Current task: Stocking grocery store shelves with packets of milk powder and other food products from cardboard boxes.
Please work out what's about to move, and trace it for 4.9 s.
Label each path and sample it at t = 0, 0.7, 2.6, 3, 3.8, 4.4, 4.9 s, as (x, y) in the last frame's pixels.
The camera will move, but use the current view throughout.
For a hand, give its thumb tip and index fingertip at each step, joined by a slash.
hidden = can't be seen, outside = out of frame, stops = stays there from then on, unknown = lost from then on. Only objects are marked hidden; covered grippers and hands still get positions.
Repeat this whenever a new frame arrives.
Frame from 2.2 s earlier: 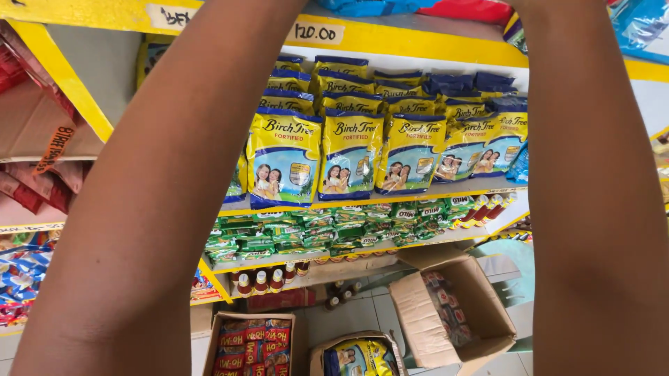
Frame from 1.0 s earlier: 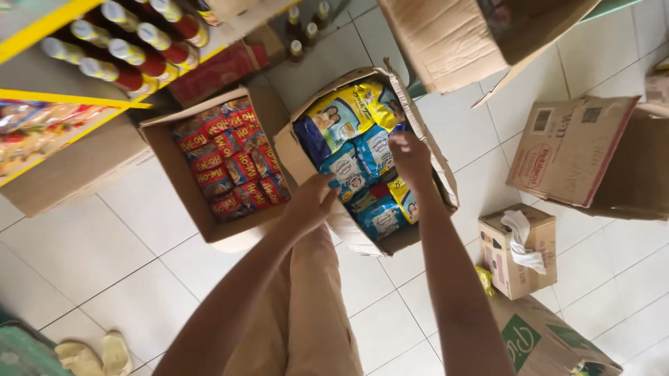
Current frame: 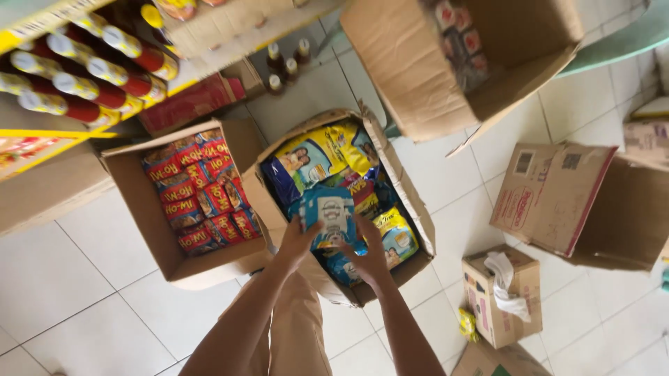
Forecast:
blue Bear Brand milk packet: (329, 216) (214, 279) hidden hidden hidden hidden hidden
blue Bear Brand milk packet: (341, 269) (341, 269) (341, 269) (341, 269) (373, 232) (355, 259) (268, 373)
left hand: (322, 223)/(318, 213) outside/(126, 300) unknown
right hand: (342, 244)/(353, 219) (237, 370)/(267, 276) unknown

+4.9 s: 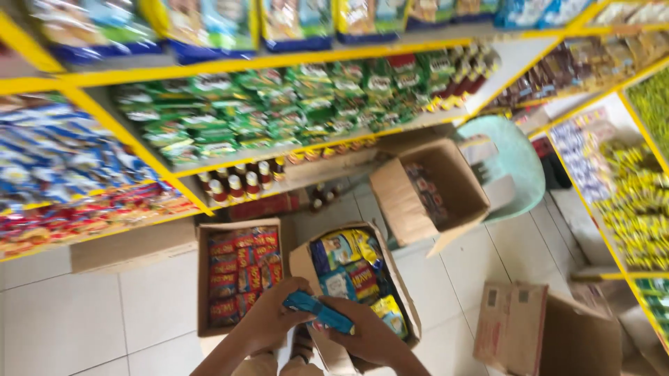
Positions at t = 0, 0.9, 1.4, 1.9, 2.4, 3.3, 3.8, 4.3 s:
yellow Birch Tree milk packet: (389, 316) (389, 316) (389, 316) (389, 316) (389, 316) (386, 314) (336, 314) (343, 274)

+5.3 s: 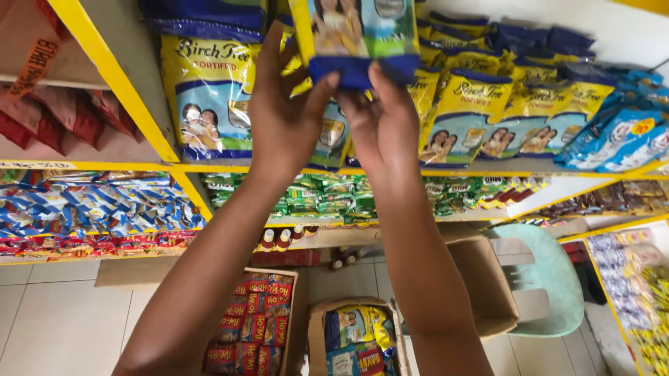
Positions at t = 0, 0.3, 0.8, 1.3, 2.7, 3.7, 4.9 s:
yellow Birch Tree milk packet: (355, 33) (328, 19) (325, 27) hidden hidden hidden (303, 58)
yellow Birch Tree milk packet: (348, 326) (348, 326) (348, 326) (348, 326) (337, 321) (315, 336) (396, 46)
left hand: (337, 90)/(281, 30) (304, 63)/(291, 19) (288, 82)/(291, 19) (325, 263)/(333, 233) outside/(317, 356) (301, 332)/(297, 323) (399, 41)/(381, 32)
right hand: (379, 73)/(374, 60) (349, 46)/(340, 47) (363, 55)/(336, 78) (390, 252)/(379, 246) (333, 332)/(333, 339) outside/(347, 365) (412, 102)/(415, 51)

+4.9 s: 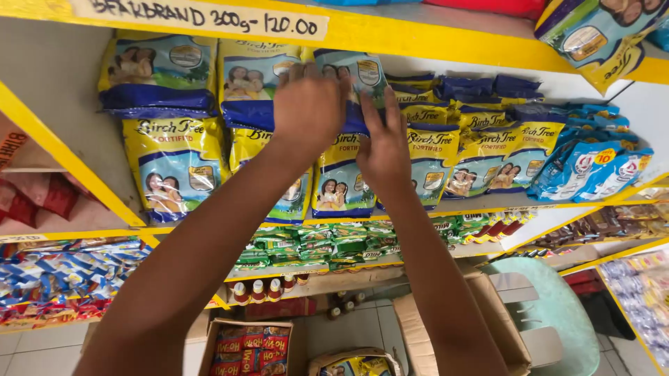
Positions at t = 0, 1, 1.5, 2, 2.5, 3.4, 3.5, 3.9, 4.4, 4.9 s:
yellow Birch Tree milk packet: (350, 89) hidden hidden hidden hidden (336, 114) stops
yellow Birch Tree milk packet: (377, 368) (377, 368) (383, 371) (369, 373) outside (380, 289) (393, 269) (429, 127) (394, 111) (396, 110)
left hand: (347, 84)/(331, 78) (284, 237)/(287, 226) outside outside outside (374, 294)/(356, 252) (387, 278)/(357, 228) (428, 107)/(399, 85) (406, 171)/(404, 151) (397, 160)/(408, 130)

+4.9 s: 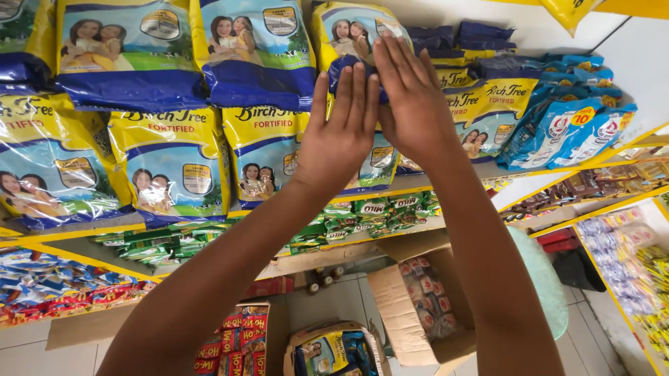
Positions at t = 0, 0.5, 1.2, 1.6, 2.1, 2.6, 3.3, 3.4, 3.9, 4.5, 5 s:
Birch Tree twin pack with red promo band: (355, 374) (355, 374) (355, 374) (355, 374) (354, 364) outside outside outside outside (485, 260) (513, 54)
left hand: (360, 119)/(372, 75) (354, 110)/(354, 76) (316, 353)/(323, 336) outside outside outside outside outside outside/(308, 363) (414, 309)/(390, 200) (463, 84)/(468, 8)
right hand: (380, 103)/(377, 46) (391, 100)/(380, 65) (397, 315)/(393, 304) outside (362, 375)/outside outside outside outside outside (544, 308)/(584, 271) (568, 80)/(594, 48)

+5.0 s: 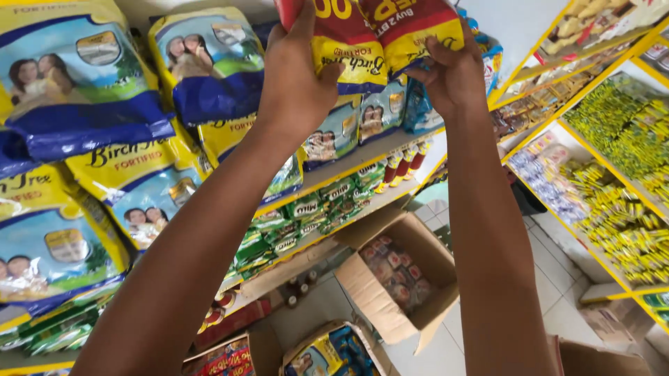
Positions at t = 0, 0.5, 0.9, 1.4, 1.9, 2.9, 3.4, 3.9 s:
Birch Tree twin pack with red promo band: (371, 31) (348, 43) (349, 47) hidden hidden hidden hidden (327, 63)
yellow Birch Tree milk packet: (311, 361) (311, 361) (311, 361) (311, 361) (311, 361) (332, 354) outside (242, 350)
left hand: (336, 72)/outside (319, 77)/(299, 27) (336, 101)/(331, 32) (339, 265)/(352, 243) outside outside outside outside/(183, 362)
right hand: (431, 41)/(441, 7) (404, 37)/(421, 8) (386, 46)/(384, 14) (439, 178)/(438, 167) (393, 344)/(389, 339) (349, 357)/(350, 359) unknown

